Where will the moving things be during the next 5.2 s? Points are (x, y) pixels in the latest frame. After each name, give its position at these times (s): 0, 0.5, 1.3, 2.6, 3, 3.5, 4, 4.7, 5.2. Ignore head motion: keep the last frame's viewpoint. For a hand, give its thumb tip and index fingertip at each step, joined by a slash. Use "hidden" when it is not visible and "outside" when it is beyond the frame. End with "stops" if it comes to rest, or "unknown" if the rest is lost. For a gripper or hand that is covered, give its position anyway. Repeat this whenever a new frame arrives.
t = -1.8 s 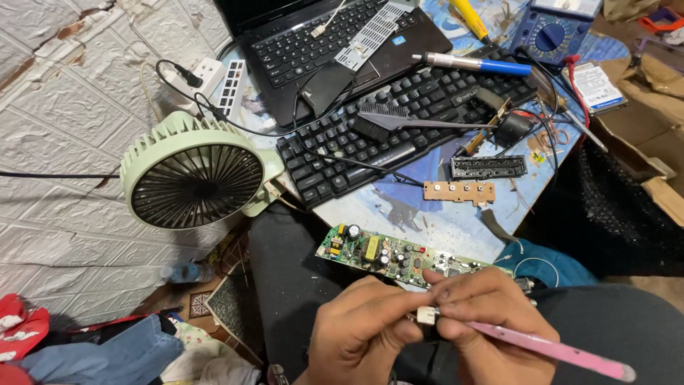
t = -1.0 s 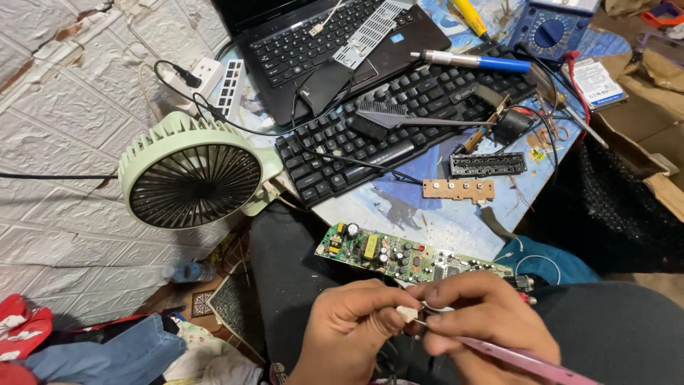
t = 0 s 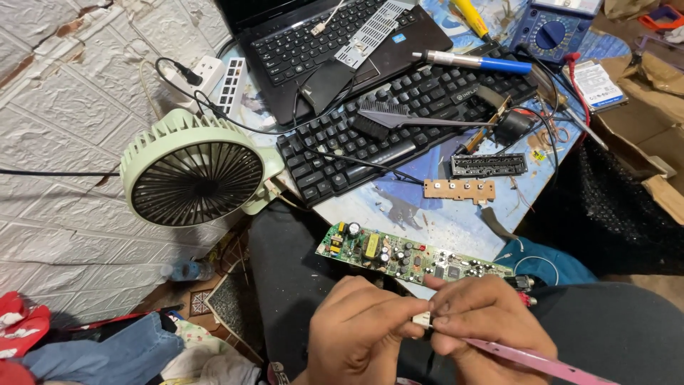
pink tweezers: (526, 359) (527, 365) (563, 285) (432, 207) stops
black power cord with white connector: (421, 320) (428, 324) (359, 311) (320, 274) (344, 308) (319, 284) (305, 257) (314, 253) (317, 253)
left hand: (407, 308)/(427, 300) (428, 318)/(436, 309) (360, 313)/(365, 303) (315, 278)/(309, 256) (321, 317)/(328, 299) (315, 287)/(321, 275) (295, 250)/(307, 251) (294, 246)/(317, 246) (299, 244)/(318, 246)
right hand: (438, 333)/(435, 324) (449, 343)/(442, 331) (480, 298)/(483, 291) (455, 211)/(469, 219) (334, 316)/(332, 300) (334, 282)/(323, 288) (331, 277)/(316, 276) (354, 256)/(326, 276) (354, 257)/(327, 273)

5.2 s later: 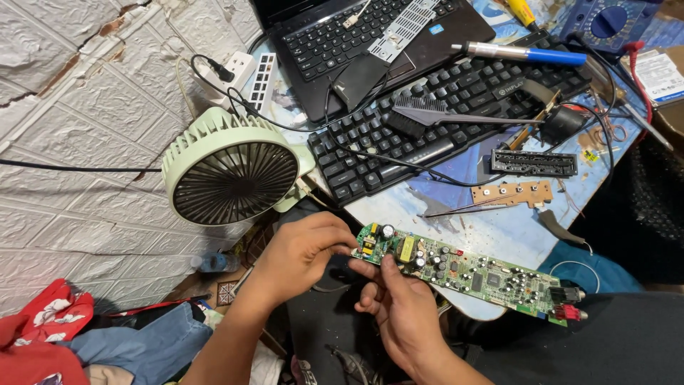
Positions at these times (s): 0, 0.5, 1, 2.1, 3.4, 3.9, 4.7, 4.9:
black power cord with white connector: (348, 251) (349, 251) (348, 255) (345, 249) (345, 310) stops
long green circuit board: (458, 271) (458, 271) (460, 269) (461, 265) (483, 263) stops
left hand: (333, 243)/(352, 246) (335, 242)/(354, 245) (334, 250)/(360, 247) (354, 254)/(359, 246) outside (584, 358)/(547, 330) (626, 151)/(606, 121) (636, 92)/(625, 30)
right hand: (387, 257)/(358, 273) (386, 258)/(357, 266) (388, 257)/(367, 261) (388, 255)/(360, 261) (584, 235)/(601, 204) (630, 193)/(611, 189) outside outside

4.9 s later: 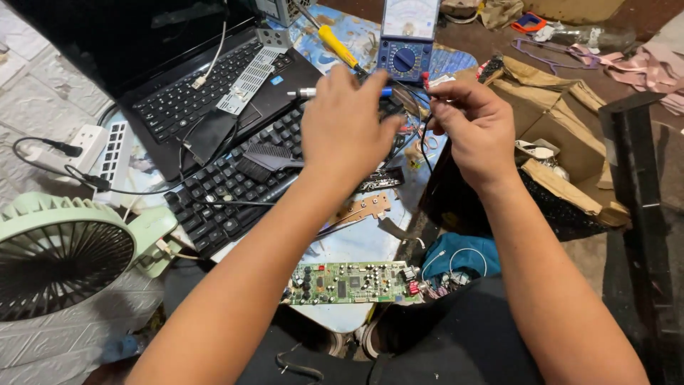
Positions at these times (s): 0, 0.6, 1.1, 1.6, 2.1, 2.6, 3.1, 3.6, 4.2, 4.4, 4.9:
black power cord with white connector: (297, 366) (297, 366) (297, 366) (297, 366) (297, 366) (297, 366) (297, 366) (297, 366) (297, 366) (297, 366) (222, 368)
red multimeter probe with lead: (426, 81) (426, 81) (453, 191) (464, 240) (507, 328) (496, 371) outside hidden outside outside hidden
black multimeter probe with lead: (424, 144) (458, 32) (484, 145) (496, 197) (526, 304) outside hidden hidden (369, 362) (391, 352) (391, 356)
left hand: (403, 118)/(382, 73) (419, 19)/(429, 44) (476, 371)/(486, 349) (470, 307)/(453, 266) (518, 275)/(538, 265) (495, 185)/(515, 178) (449, 270)/(456, 224) (394, 363)/(424, 329) outside/(354, 346) (270, 354)/(280, 353) outside
right hand: (435, 103)/(432, 92) (418, 206)/(448, 195) (442, 201)/(440, 202) (448, 190)/(441, 189) (507, 316)/(446, 312) outside outside/(476, 378) outside outside (388, 380)/(376, 363) (393, 384)/(380, 362)

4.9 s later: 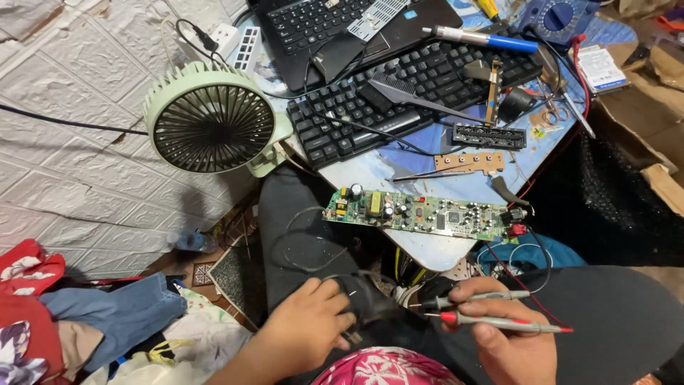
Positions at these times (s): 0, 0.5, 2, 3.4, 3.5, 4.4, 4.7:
black power cord with white connector: (305, 269) (300, 270) (289, 246) (309, 190) (307, 189) (319, 179) (321, 178)
long green circuit board: (422, 215) (422, 215) (420, 212) (443, 176) stops
red multimeter probe with lead: (497, 322) (453, 307) (397, 318) (390, 250) (388, 249) (386, 235) (387, 234)
black multimeter probe with lead: (481, 298) (449, 277) (490, 240) (418, 222) (411, 216) (406, 196) (408, 196)
left hand: (348, 346)/(348, 319) (368, 289)/(384, 265) (339, 283)/(356, 292) (347, 220)/(360, 225) (345, 219)/(359, 223) (347, 208)/(358, 210) (346, 206)/(358, 209)
right hand: (479, 323)/(468, 301) (434, 303)/(431, 278) (492, 240)/(462, 220) (393, 232)/(398, 217) (383, 225)/(387, 210) (369, 217)/(375, 196) (368, 215)/(376, 195)

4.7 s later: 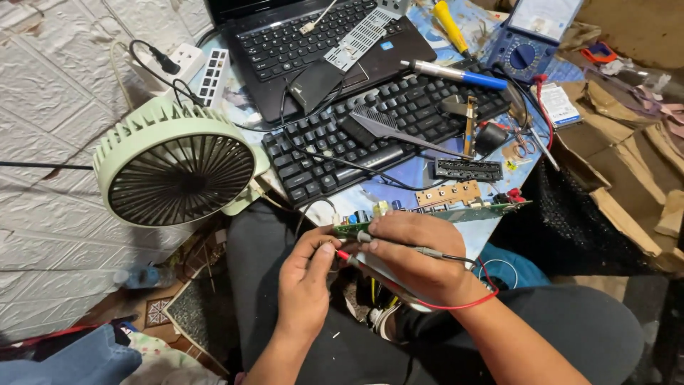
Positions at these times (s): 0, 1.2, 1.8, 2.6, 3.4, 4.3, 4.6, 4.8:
black power cord with white connector: (302, 219) (303, 216) (303, 216) (292, 233) (294, 231) (294, 231) (299, 222) (299, 222)
red multimeter probe with lead: (372, 274) (372, 274) (373, 271) (351, 261) (341, 268) (375, 289) stops
black multimeter probe with lead: (402, 246) (404, 243) (404, 258) (398, 271) (393, 278) (399, 261) stops
left hand: (328, 245)/(340, 247) (327, 243)/(338, 244) (328, 247)/(337, 242) (323, 256)/(346, 249) (325, 248)/(355, 249) (326, 246)/(352, 250) stops
right hand: (359, 265)/(370, 247) (362, 264)/(372, 244) (383, 277)/(375, 260) (368, 285)/(368, 270) (374, 287)/(363, 281) (377, 273)/(365, 257) (373, 277)/(367, 256) (375, 270)/(370, 255)

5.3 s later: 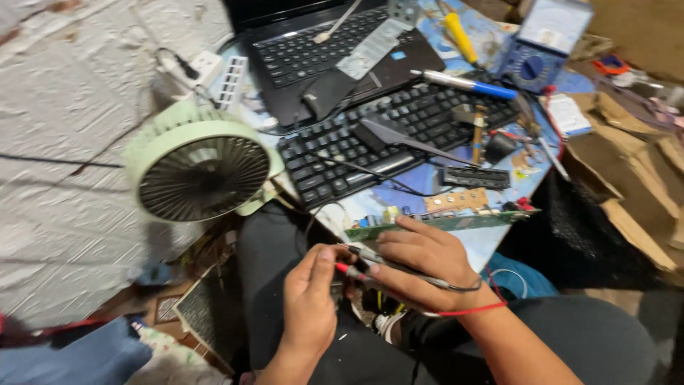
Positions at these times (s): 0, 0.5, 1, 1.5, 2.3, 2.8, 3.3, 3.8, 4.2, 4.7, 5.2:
black power cord with white connector: (308, 227) (303, 233) (303, 232) (308, 224) (309, 224) (308, 223) (301, 239) (307, 238) (308, 237) (314, 240) (325, 254)
red multimeter probe with lead: (369, 281) (315, 292) (364, 292) (374, 284) (388, 285) (378, 282) hidden (594, 303) (570, 283) (582, 132) (582, 132)
black multimeter probe with lead: (401, 268) (399, 280) (409, 266) (406, 265) (407, 260) (416, 264) (502, 282) (556, 293) hidden hidden hidden
left hand: (327, 250)/(350, 254) (334, 253)/(360, 255) (332, 254)/(350, 240) (326, 256)/(331, 252) (324, 258)/(334, 255) (325, 259)/(331, 257) (332, 289)/(351, 282) (367, 301)/(383, 284) (378, 302)/(394, 299) (389, 295)/(411, 286) (430, 326)/(443, 319)
right hand: (377, 286)/(372, 268) (364, 306)/(372, 279) (377, 284)/(379, 263) (379, 283)/(378, 261) (388, 270)/(382, 258) (387, 289)/(385, 261) (516, 325)/(474, 347) (524, 296)/(521, 258) (507, 257)/(512, 240) (485, 247)/(482, 244) (478, 346)/(457, 319)

